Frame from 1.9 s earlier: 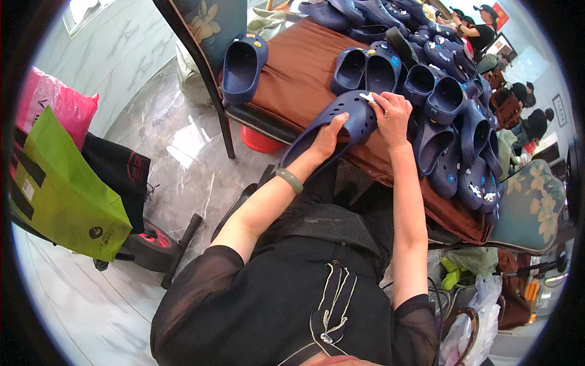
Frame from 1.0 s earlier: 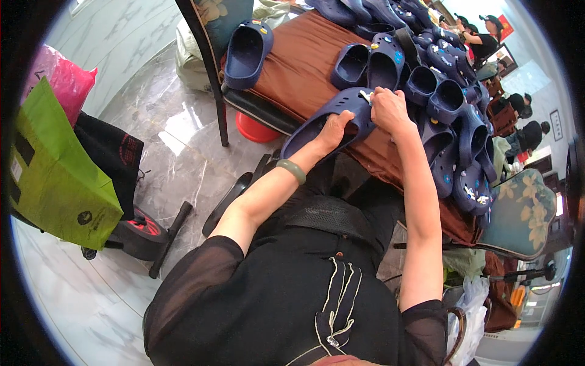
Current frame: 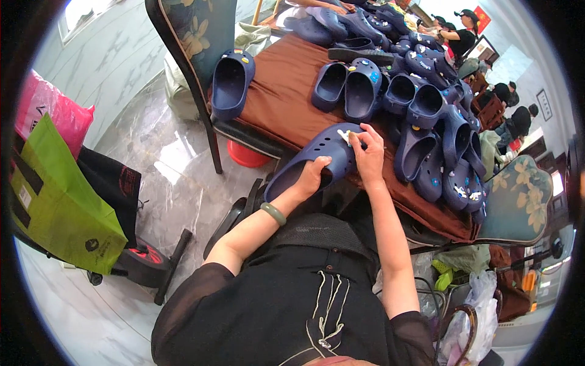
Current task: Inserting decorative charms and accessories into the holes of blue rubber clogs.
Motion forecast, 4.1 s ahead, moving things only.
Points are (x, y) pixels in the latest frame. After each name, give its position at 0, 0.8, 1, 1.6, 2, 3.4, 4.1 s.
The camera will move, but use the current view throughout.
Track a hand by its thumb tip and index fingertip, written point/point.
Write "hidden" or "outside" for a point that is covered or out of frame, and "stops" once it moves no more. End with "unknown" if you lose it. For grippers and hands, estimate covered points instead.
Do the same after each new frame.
large white cartoon charm: (345, 135) (352, 132) (351, 132) (358, 135) (357, 137) (353, 131) (329, 129)
small purple charm: hidden hidden hidden hidden hidden (351, 155) (326, 150)
left hand: (325, 165)/(330, 160) (326, 159)/(331, 162) (326, 160)/(331, 161) (327, 162)/(336, 156) (324, 162)/(331, 164) (319, 151)/(334, 146) (291, 166)/(302, 157)
right hand: (349, 136)/(354, 136) (355, 139)/(361, 132) (353, 140)/(359, 133) (357, 144)/(354, 127) (355, 141)/(354, 126) (355, 155)/(356, 151) (331, 148)/(342, 141)

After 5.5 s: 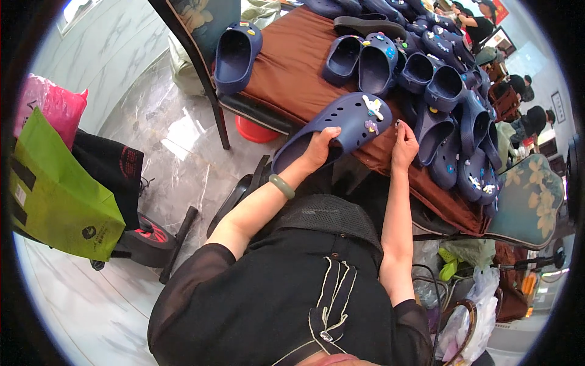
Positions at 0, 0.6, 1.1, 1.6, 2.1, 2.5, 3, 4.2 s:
navy clog with white charms: (335, 128) (326, 130) (321, 133) (323, 137) (320, 140) (318, 149) (326, 149) (325, 158)
large white cartoon charm: (373, 107) (370, 100) (371, 104) (372, 108) (371, 107) hidden hidden (356, 198)
small white bunny charm: (398, 124) (338, 114) (329, 117) (331, 124) (330, 125) (331, 133) (338, 133) (342, 173)
left hand: (332, 127)/(340, 132) (335, 128)/(345, 125) (337, 133)/(346, 128) (335, 137)/(345, 136) (337, 138)/(345, 134) (325, 137)/(334, 133) (335, 139)/(339, 138) (330, 161)/(333, 158)
right hand: (400, 123)/(399, 120) (344, 117)/(345, 114) (337, 120)/(338, 117) (340, 126)/(337, 124) (340, 128)/(342, 129) (343, 138)/(341, 132) (347, 144)/(346, 138) (357, 169)/(371, 141)

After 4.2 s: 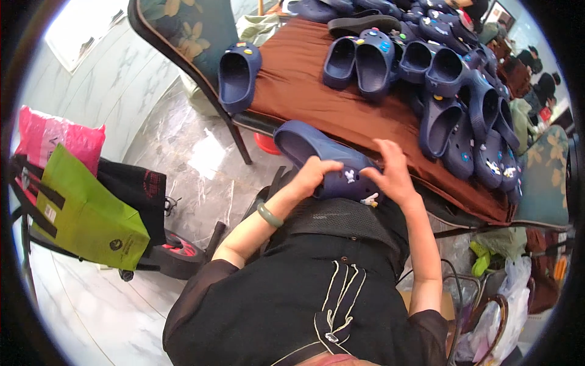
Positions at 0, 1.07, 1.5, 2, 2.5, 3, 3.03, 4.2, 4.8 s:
navy clog with white charms: (329, 163) (198, 82) (231, 65) (236, 72) (231, 64) (226, 68) (226, 68) (226, 63) (228, 69)
navy clog with yellow charms: (239, 77) (242, 75) (271, 70) (274, 68) (267, 72) stops
large white cartoon charm: (369, 199) (193, 41) (216, 40) (237, 39) (254, 40) hidden hidden hidden hidden
left hand: (339, 165)/(343, 162) (156, 91)/(166, 83) (197, 52)/(208, 44) (262, 58)/(255, 56) (252, 71)/(240, 65) (309, 97)/(302, 76) (308, 101)/(302, 79) (237, 76)/(225, 78) (226, 54)/(225, 62)
right hand: (368, 170)/(377, 140) (251, 108)/(246, 90) (290, 102)/(290, 93) (274, 95)/(271, 90) (286, 119)/(288, 104) (387, 118)/(391, 121) (387, 118)/(391, 121) (382, 120)/(387, 121) (385, 123)/(390, 124)

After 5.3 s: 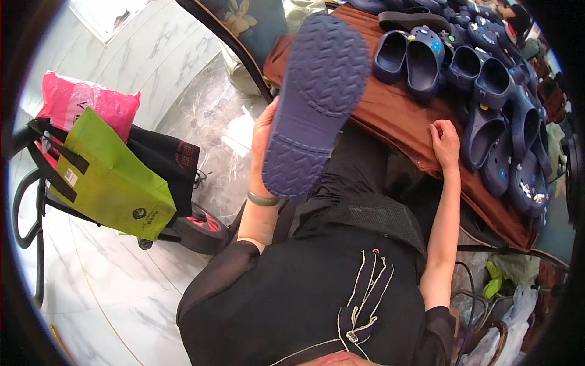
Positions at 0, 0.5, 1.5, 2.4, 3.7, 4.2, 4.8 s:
navy clog with white charms: (315, 105) (316, 116) (289, 112) (293, 114) (296, 116) stops
left hand: (275, 101)/(297, 95) (285, 111)/(305, 106) (262, 109)/(280, 100) (263, 114)/(280, 105) (271, 113)/(287, 106) stops

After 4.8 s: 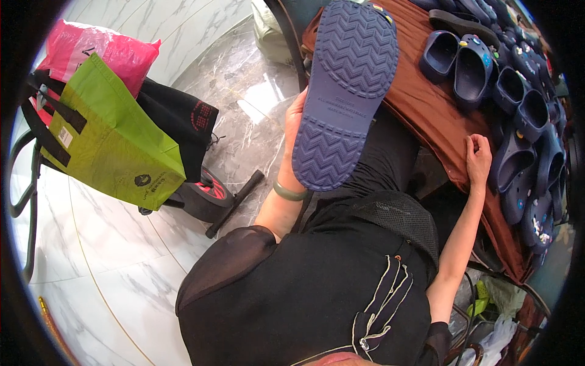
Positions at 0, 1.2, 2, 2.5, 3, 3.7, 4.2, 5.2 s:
navy clog with white charms: (344, 95) (343, 95) (341, 95) (312, 93) (327, 22) (330, 30) stops
navy clog with blue flower charms: (473, 71) (473, 71) (473, 71) (473, 71) (473, 71) (457, 71) (413, 127) (413, 129)
left hand: (310, 87)/(331, 81) (312, 91)/(328, 84) (308, 91)/(326, 84) (280, 70)/(307, 62) (345, 3)/(330, 6) (464, 94)/(462, 89) (385, 106)/(415, 111) (380, 107)/(409, 108)
right hand: (470, 137)/(472, 138) (469, 137)/(472, 138) (470, 137)/(472, 138) (469, 137)/(472, 138) (467, 131)/(469, 133) (453, 125)/(474, 117) (461, 139)/(463, 143) (457, 129)/(463, 139)

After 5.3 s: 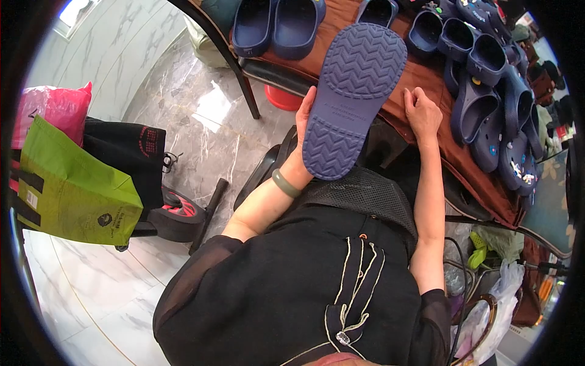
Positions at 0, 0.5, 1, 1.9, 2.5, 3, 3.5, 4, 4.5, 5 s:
navy clog with blue flower charms: (353, 101) (350, 102) (348, 102) (349, 104) (349, 106) (350, 107) (349, 108) (350, 108) (350, 108) (378, 80)
right hand: (406, 90)/(415, 99) (407, 90)/(415, 99) (406, 91)/(415, 99) (407, 91)/(416, 101) (408, 92)/(416, 101) (408, 92)/(416, 102) (407, 93)/(415, 101) (407, 92)/(416, 102) (407, 91)/(415, 100) (444, 86)/(440, 84)

